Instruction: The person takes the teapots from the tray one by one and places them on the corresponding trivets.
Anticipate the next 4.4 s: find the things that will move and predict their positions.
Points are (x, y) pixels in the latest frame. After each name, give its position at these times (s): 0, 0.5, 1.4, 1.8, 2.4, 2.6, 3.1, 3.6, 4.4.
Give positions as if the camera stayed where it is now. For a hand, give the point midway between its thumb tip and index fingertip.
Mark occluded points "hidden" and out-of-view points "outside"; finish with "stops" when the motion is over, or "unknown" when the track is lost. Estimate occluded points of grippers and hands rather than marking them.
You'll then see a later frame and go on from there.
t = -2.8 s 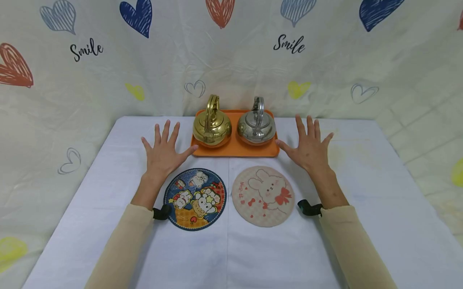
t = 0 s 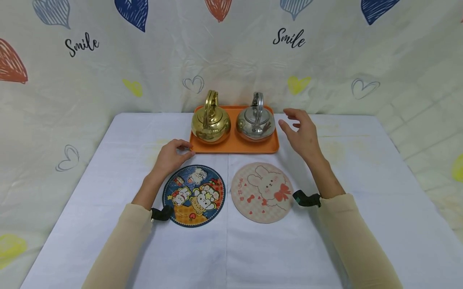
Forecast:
right hand: (289, 116) (286, 114) (277, 111) (273, 109) (266, 109) (265, 109) (264, 111) (263, 113) (267, 113)

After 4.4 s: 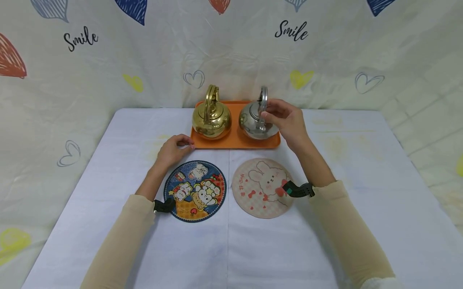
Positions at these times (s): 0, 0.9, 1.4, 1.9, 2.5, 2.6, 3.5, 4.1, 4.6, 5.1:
silver teapot: (259, 119) (263, 124) (263, 126) (263, 132) (264, 141) (264, 143) (269, 153) (268, 159) (267, 164) (266, 170)
right hand: (268, 108) (274, 114) (276, 116) (277, 123) (279, 134) (279, 136) (284, 147) (284, 154) (284, 160) (282, 166)

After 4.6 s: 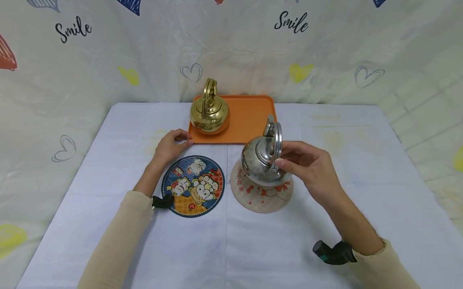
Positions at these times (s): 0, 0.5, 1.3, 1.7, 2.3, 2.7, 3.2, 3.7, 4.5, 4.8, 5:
silver teapot: (266, 160) (265, 166) (266, 171) (266, 172) stops
right hand: (283, 155) (282, 162) (282, 169) (281, 172) (279, 177) (277, 180) (278, 179) (287, 162) (288, 130) (287, 123) (286, 120)

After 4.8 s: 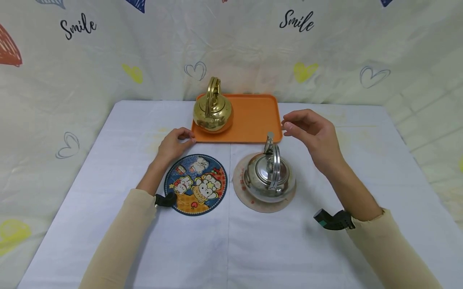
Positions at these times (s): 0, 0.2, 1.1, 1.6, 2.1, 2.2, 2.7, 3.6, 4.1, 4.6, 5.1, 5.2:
right hand: (292, 123) (291, 120) (285, 107) (280, 101) (272, 98) (270, 96) (260, 89) (249, 81) (244, 76) (237, 75) (232, 78) (231, 79)

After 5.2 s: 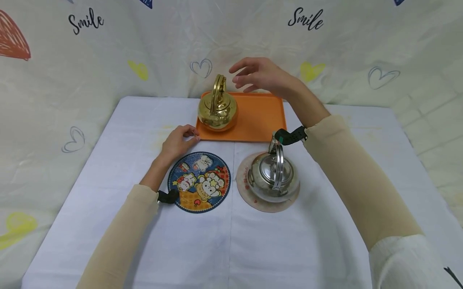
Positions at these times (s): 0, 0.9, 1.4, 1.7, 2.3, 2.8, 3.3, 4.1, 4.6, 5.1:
right hand: (237, 77) (228, 87) (222, 90) (222, 90) (224, 90) (223, 84) (218, 81) (217, 88) (218, 94) (218, 98)

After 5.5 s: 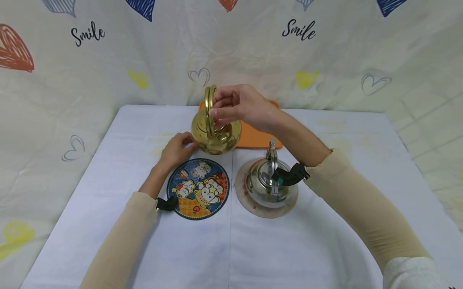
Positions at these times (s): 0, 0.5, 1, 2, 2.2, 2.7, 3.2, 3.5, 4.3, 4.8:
gold teapot: (216, 128) (217, 134) (213, 140) (209, 153) (207, 156) (203, 164) (201, 171) (199, 173) (197, 180) (198, 182)
right hand: (216, 111) (217, 116) (214, 123) (209, 139) (207, 143) (202, 153) (199, 160) (198, 165) (194, 174) (197, 176)

